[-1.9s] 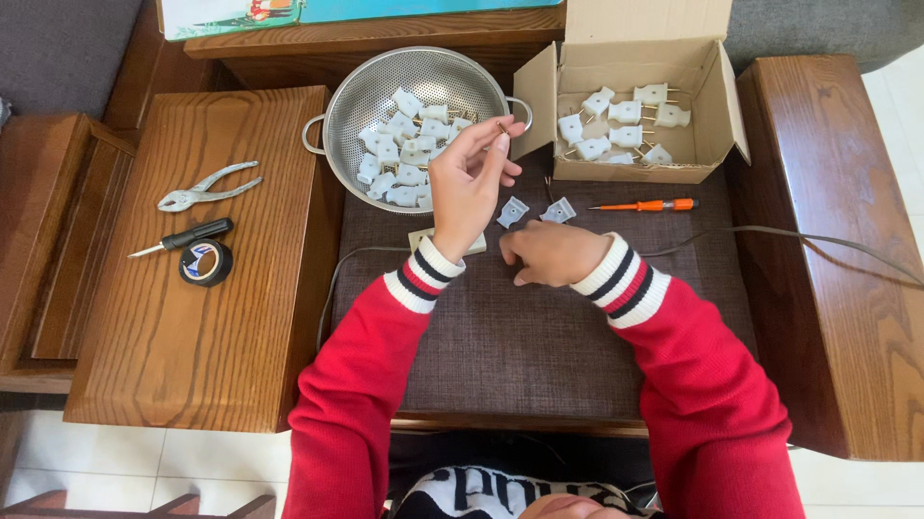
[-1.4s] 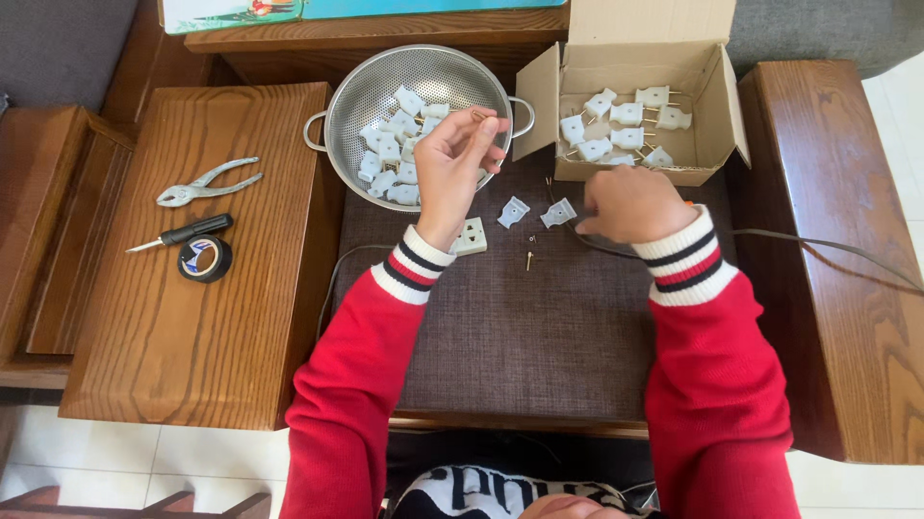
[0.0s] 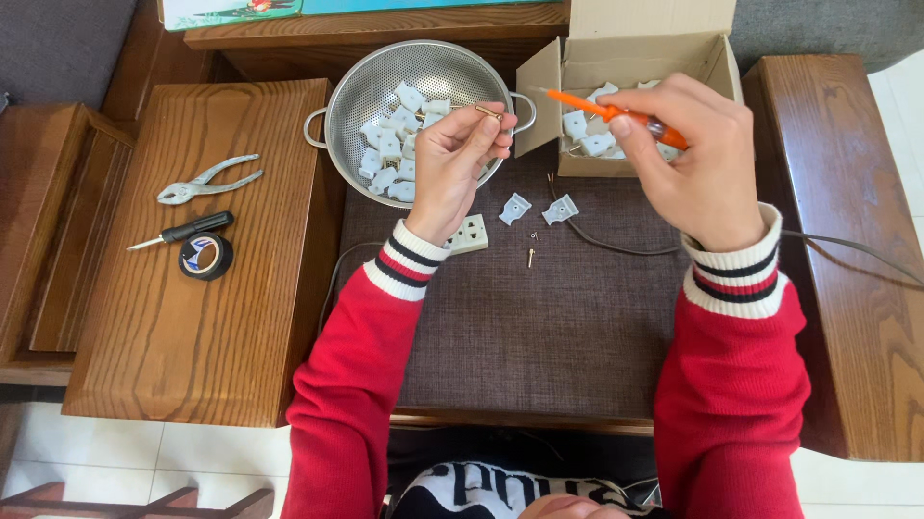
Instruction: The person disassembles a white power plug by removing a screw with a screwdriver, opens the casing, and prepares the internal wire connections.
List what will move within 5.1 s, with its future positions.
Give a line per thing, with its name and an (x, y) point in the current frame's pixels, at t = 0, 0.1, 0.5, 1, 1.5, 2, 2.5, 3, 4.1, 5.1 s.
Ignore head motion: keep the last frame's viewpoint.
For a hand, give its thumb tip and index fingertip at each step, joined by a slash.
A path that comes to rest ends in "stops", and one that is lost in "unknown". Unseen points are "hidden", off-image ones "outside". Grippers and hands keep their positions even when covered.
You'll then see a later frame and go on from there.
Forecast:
orange tester screwdriver: (612, 115) (604, 126) (594, 141) (588, 147) (583, 138) (587, 126) (590, 122) (585, 127) (626, 133) (609, 143)
brass plug pin: (488, 111) (488, 113) (499, 120) (505, 124) (494, 115) (493, 113) (492, 110) (490, 112) (510, 115) (528, 137)
left hand: (495, 122)/(505, 111) (494, 123)/(507, 112) (507, 129)/(518, 122) (511, 130)/(518, 123) (495, 120)/(506, 113) (498, 123)/(508, 115) (495, 120)/(505, 112) (493, 120)/(503, 112) (508, 130)/(513, 94) (518, 134)/(533, 119)
right hand: (617, 114)/(602, 106) (608, 121)/(596, 115) (593, 133)/(582, 132) (597, 136)/(594, 144) (597, 127)/(583, 118) (604, 125)/(611, 106) (596, 127)/(610, 106) (598, 127)/(610, 110) (636, 96)/(647, 113) (572, 132)/(570, 131)

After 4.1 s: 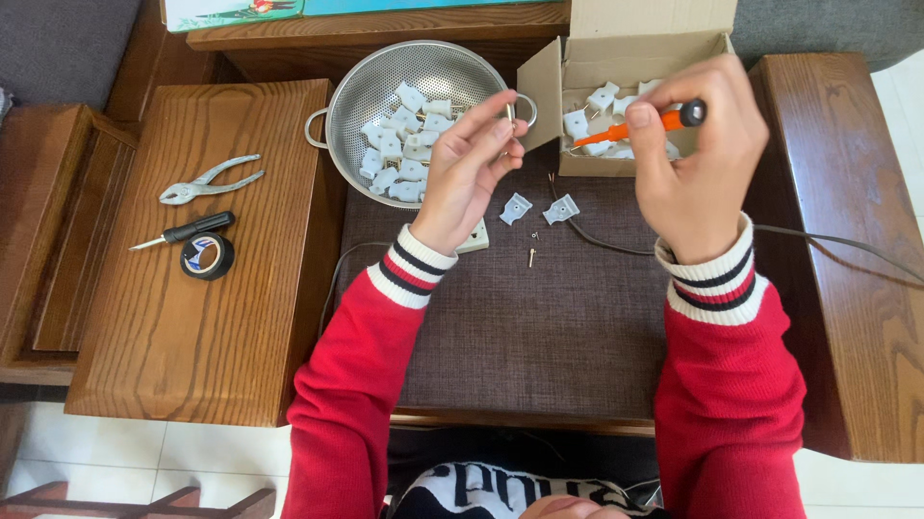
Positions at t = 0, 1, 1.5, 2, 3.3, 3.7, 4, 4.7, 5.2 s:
orange tester screwdriver: (624, 131) (607, 141) (602, 149) (596, 154) (642, 204) (642, 204) (642, 204) hidden hidden
brass plug pin: (510, 114) (527, 136) (541, 148) (543, 150) (513, 123) (514, 121) (508, 118) (497, 111) (513, 122)
white plug casing half: (560, 209) (560, 209) (560, 209) (560, 209) (548, 219) (551, 249) stops
dark power cord: (759, 226) (759, 226) (759, 226) (759, 226) (759, 226) (735, 224) (714, 214) (724, 197) (729, 197)
left hand: (508, 130)/(513, 93) (517, 133)/(532, 118) (531, 150)/(543, 126) (534, 151)/(548, 129) (508, 133)/(511, 104) (510, 133)/(512, 104) (511, 133)/(508, 100) (503, 123)/(504, 97) (520, 133)/(521, 112)
right hand: (635, 95)/(647, 112) (572, 131)/(569, 130) (551, 146)/(558, 143) (551, 150)/(553, 148) (545, 203)/(565, 189) (545, 204)/(565, 191) (545, 192)/(543, 185) (550, 130)/(548, 126) (545, 132)/(549, 138)

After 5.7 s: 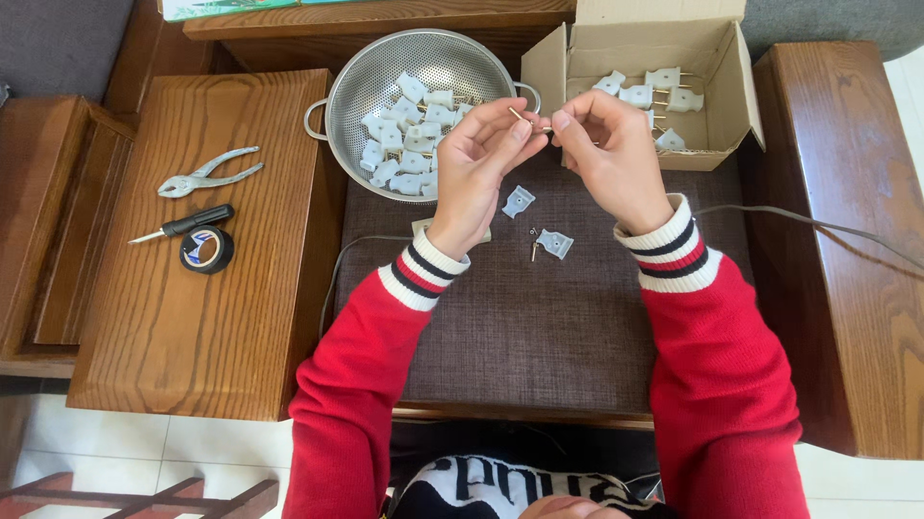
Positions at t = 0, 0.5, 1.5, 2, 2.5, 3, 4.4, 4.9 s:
brass plug pin: (518, 115) (506, 107) (532, 130) (528, 131) (537, 131) (539, 142) stops
dark power cord: (744, 208) (742, 208) (746, 220) (745, 220) (751, 214) (749, 217) (760, 240) (757, 234)
left hand: (526, 128)/(527, 106) (508, 119)/(510, 94) (531, 137)/(539, 110) (539, 142)/(541, 117) (542, 144)/(545, 126) (546, 151)/(553, 137) (540, 151)/(547, 141) (537, 143)/(545, 131)
right hand: (556, 115)/(561, 133) (562, 119)/(566, 131) (569, 112)/(566, 91) (553, 121)/(560, 123) (543, 129)/(545, 127) (545, 130)/(547, 129) (561, 136)/(562, 141) (563, 128)/(560, 138)

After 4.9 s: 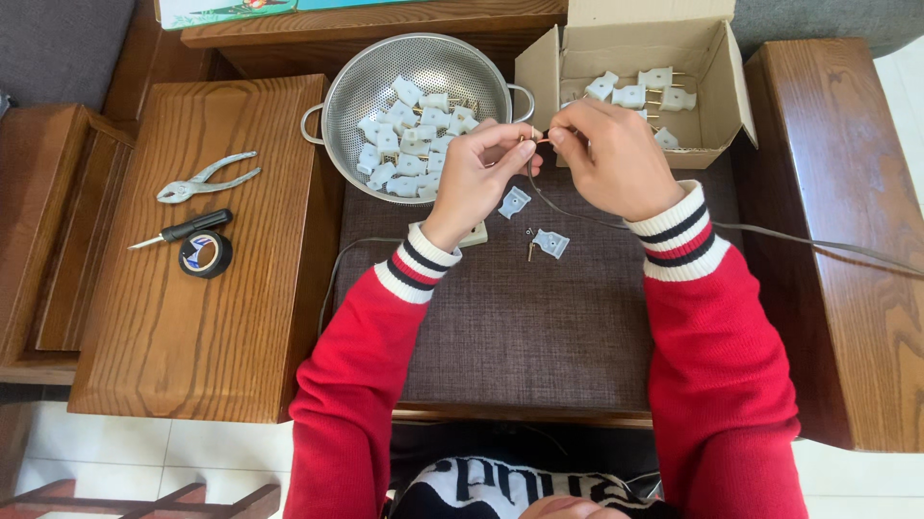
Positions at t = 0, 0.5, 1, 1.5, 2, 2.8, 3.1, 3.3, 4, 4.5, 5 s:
brass plug pin: (527, 140) (528, 135) (532, 137) (536, 154) (545, 169) (549, 173) (554, 176) (554, 175) (557, 176) stops
dark power cord: (739, 226) (743, 234) (741, 230) (749, 239) (750, 244) (756, 246) (754, 246) (753, 246) (766, 251) stops
left hand: (531, 143)/(538, 132) (529, 146)/(539, 143) (534, 148)/(541, 143) (543, 163)/(550, 163) (536, 172)/(549, 166) (541, 175)/(552, 166) (542, 179)/(554, 169) (545, 178)/(555, 168) (548, 179)/(558, 170) (548, 184)/(556, 180) (547, 185)/(557, 181)
right hand: (556, 128)/(554, 138) (553, 138)/(545, 131) (555, 137)/(556, 145) (549, 146)/(541, 135) (551, 153)/(559, 160) (555, 157)/(561, 162) (554, 155)/(564, 160) (555, 144)/(562, 153) (562, 161)/(562, 159) (571, 169)/(576, 170) (568, 168)/(571, 172)

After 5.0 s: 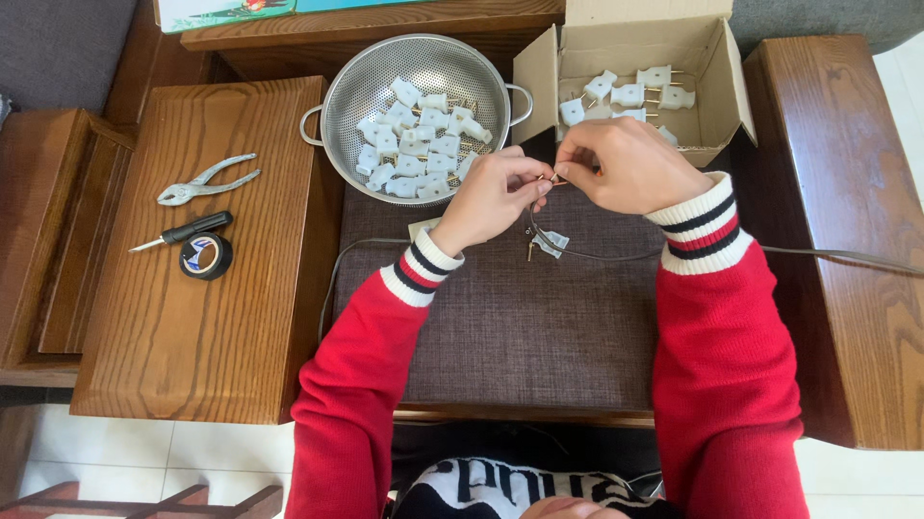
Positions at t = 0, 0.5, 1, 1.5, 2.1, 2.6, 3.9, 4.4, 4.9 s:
brass plug pin: (557, 182) (547, 161) (520, 123) (516, 122) (511, 127) (514, 128) (510, 126) (505, 126) (488, 111)
dark power cord: (765, 248) (753, 243) (738, 209) (727, 170) (727, 170) (726, 170) (725, 181) (731, 198) (725, 197)
left hand: (546, 184)/(556, 180) (539, 168)/(549, 165) (521, 134)/(523, 119) (499, 116)/(500, 100) (494, 112)/(504, 102) (500, 116)/(506, 102) (519, 135)/(524, 120) (515, 137)/(521, 129) (498, 119)/(506, 106)
right hand: (567, 167)/(570, 171) (556, 147)/(559, 146) (526, 159)/(523, 149) (541, 125)/(529, 134) (536, 137)/(529, 148) (539, 137)/(528, 143) (541, 126)/(538, 127) (532, 132)/(547, 129) (578, 205)/(582, 211)

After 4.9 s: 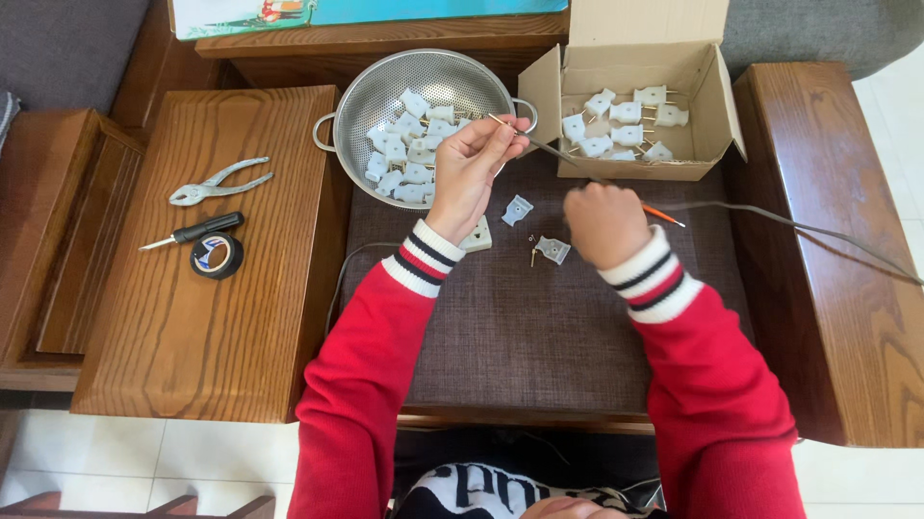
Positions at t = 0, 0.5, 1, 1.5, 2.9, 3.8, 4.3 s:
orange tester screwdriver: (651, 211) (650, 190) (670, 192) (583, 210) (615, 133) (618, 138) (620, 126)
brass plug pin: (500, 121) (504, 123) (503, 124) (501, 122) (516, 136) (526, 142) (532, 145)
dark power cord: (722, 205) (724, 187) (725, 176) (724, 186) (750, 205) (770, 213) (762, 209)
left hand: (509, 129)/(516, 117) (513, 132)/(520, 120) (512, 132)/(519, 120) (510, 130)/(516, 117) (527, 147)/(534, 144) (534, 152)/(540, 145) (537, 155)/(543, 148)
right hand: (580, 213)/(584, 219) (595, 186)/(595, 189) (612, 190)/(607, 194) (594, 211)/(577, 199) (644, 111)/(649, 122) (636, 115)/(660, 126) (623, 112)/(656, 112)

